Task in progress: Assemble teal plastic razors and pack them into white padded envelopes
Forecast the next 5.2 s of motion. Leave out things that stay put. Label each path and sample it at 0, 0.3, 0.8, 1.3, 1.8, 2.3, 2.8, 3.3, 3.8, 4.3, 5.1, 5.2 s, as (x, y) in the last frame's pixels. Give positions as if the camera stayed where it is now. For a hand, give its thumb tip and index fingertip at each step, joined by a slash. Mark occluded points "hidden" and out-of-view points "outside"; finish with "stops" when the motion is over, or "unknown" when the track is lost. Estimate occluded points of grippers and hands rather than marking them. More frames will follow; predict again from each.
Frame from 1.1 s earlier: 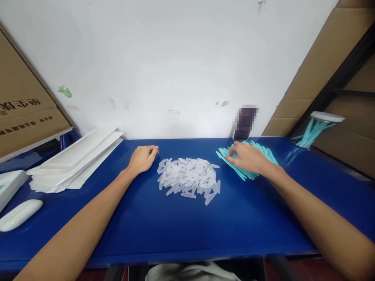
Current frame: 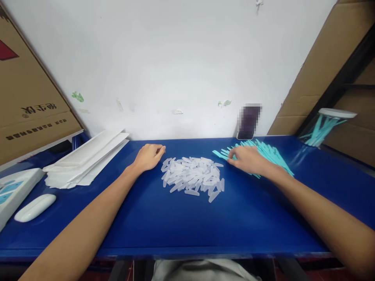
pair of teal razors: hidden hidden (228, 144) (230, 155) (232, 159) (225, 145) (212, 156) (212, 156) (213, 157) (212, 155) (211, 166) (212, 163)
pair of translucent razor caps: hidden hidden hidden hidden (179, 165) (185, 152) (187, 151) (188, 151) (191, 158) (182, 142) (196, 160) (198, 163)
left hand: (166, 147)/(164, 155) (160, 147)/(158, 154) (179, 163)/(181, 162) (181, 169)/(181, 167) (182, 168)/(182, 168) (185, 153)/(187, 153) (187, 153)/(186, 149) (188, 153)/(187, 149) (197, 161)/(187, 159) (187, 147)/(190, 146) (200, 159)/(193, 159) (196, 155)/(196, 154)
right hand: (230, 159)/(231, 162) (231, 159)/(231, 163) (227, 142)/(227, 145) (229, 153)/(230, 157) (229, 161)/(236, 166) (225, 145)/(225, 147) (212, 156)/(212, 159) (212, 157)/(209, 159) (214, 156)/(211, 157) (214, 154)/(213, 158) (210, 163)/(208, 167) (213, 159)/(212, 162)

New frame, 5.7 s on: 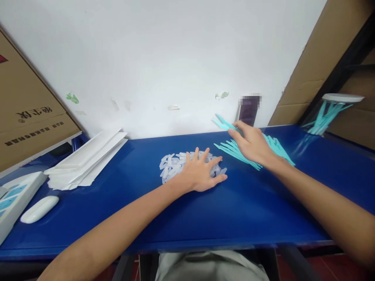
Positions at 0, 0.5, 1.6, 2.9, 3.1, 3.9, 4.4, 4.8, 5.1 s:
pile of translucent razor caps: (186, 166) (174, 160) (180, 156) stops
pair of teal razors: (232, 130) (209, 171) (209, 182) stops
pair of teal razors: hidden hidden (230, 152) (233, 151) (228, 144) (215, 146) (214, 147) (209, 156) (210, 153)
pair of translucent razor caps: (219, 121) (194, 172) (190, 181) stops
pair of translucent razor caps: hidden hidden hidden (210, 164) (211, 170) (185, 147) (188, 150) (189, 157) (185, 150)
left hand: (231, 179)/(223, 158) (202, 159)/(202, 147) (175, 152)/(180, 150) (210, 162)/(214, 165) (208, 170)/(213, 174) (183, 153)/(183, 147) (186, 156)/(187, 149) (191, 162)/(194, 155) (187, 155)/(184, 147)
right hand: (229, 130)/(228, 133) (210, 172)/(216, 177) (230, 154)/(232, 156) (226, 148)/(230, 152) (225, 145)/(227, 147) (217, 148)/(213, 148) (216, 150)/(212, 147) (211, 158)/(205, 155) (211, 154)/(204, 150)

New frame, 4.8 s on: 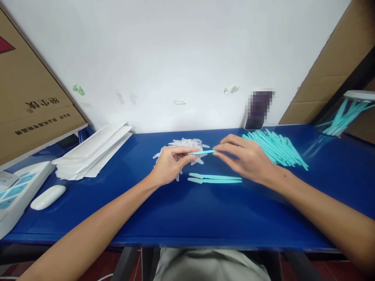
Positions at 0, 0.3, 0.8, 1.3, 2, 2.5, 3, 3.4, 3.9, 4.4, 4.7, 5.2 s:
pair of teal razors: (217, 152) (218, 149) (218, 151) (216, 156) (216, 171) (219, 174) stops
pair of teal razors: hidden hidden hidden hidden hidden (247, 150) (241, 144) (222, 147) (220, 147) (221, 145) (225, 143) (225, 143)
pair of translucent razor caps: (195, 153) (191, 146) (192, 149) (197, 155) (200, 167) stops
pair of translucent razor caps: hidden hidden hidden hidden (178, 169) (181, 172) (186, 167) (179, 150) (183, 150) (183, 151) stops
left hand: (198, 158)/(201, 151) (193, 151)/(190, 142) (191, 150)/(188, 148) (197, 159)/(199, 150) (180, 175)/(183, 165) (183, 176)/(180, 173) (185, 170)/(191, 165) (183, 151)/(187, 149) (187, 152)/(188, 147) (187, 152)/(189, 149) (187, 153)/(189, 150) (188, 155)/(191, 152)
right hand: (218, 154)/(212, 151) (218, 150)/(211, 147) (218, 153)/(209, 149) (214, 157)/(207, 157) (209, 168)/(215, 168) (243, 151)/(247, 150) (241, 147)/(242, 148) (222, 146)/(219, 151) (218, 148)/(210, 145) (220, 146)/(212, 141) (220, 146)/(217, 142) (222, 142)/(217, 144)

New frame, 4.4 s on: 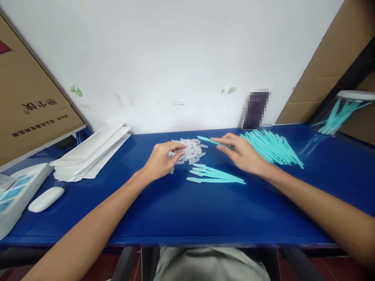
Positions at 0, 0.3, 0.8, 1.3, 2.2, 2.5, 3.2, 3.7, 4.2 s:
pair of teal razors: (219, 144) (223, 143) (223, 142) (221, 148) (216, 160) (216, 156) (218, 149) (217, 151) (216, 151)
pair of translucent razor caps: (182, 151) (182, 151) (184, 152) (186, 151) (196, 158) (192, 147) (191, 144) (194, 146) (196, 146)
left hand: (185, 152)/(187, 149) (185, 153)/(187, 150) (186, 155)/(189, 152) (188, 155)/(189, 148) (195, 160)/(197, 157) (185, 146)/(184, 146) (190, 148)/(184, 148) (193, 148)/(187, 149) (194, 148)/(191, 147)
right hand: (218, 146)/(210, 140) (218, 146)/(215, 142) (220, 142)/(215, 143) (216, 148)/(214, 150) (210, 160)/(218, 169) (211, 155)/(217, 166) (216, 148)/(216, 159) (216, 150)/(215, 161) (213, 151)/(213, 161)

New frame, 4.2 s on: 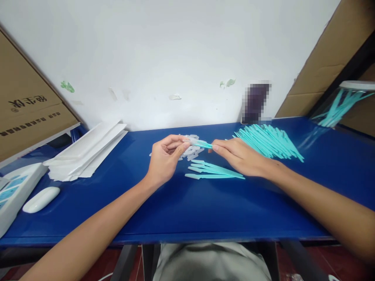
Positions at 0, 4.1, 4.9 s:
pair of teal razors: (214, 147) (222, 166) (222, 166)
pair of translucent razor caps: (195, 142) (205, 158) (205, 158)
right hand: (212, 146)/(212, 157) (229, 150)/(234, 152) (226, 156)/(231, 156)

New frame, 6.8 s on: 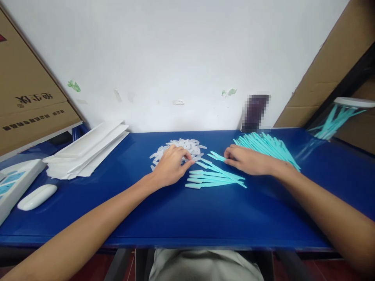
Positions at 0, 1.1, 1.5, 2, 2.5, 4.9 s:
pair of teal razors: (229, 161) (228, 155) (227, 158) (227, 157) (226, 158) (220, 171)
translucent razor cap: (193, 160) (201, 157) (200, 157) (200, 157) (201, 157) (200, 163)
left hand: (195, 161)/(190, 163) (200, 158)/(201, 155) (200, 159)/(199, 156) (200, 159)/(199, 157) (200, 159)/(200, 157) outside
right hand: (225, 161)/(230, 163) (224, 157)/(223, 157) (225, 159)/(221, 158) (225, 160)/(221, 158) (224, 161)/(219, 158) (235, 141)/(240, 143)

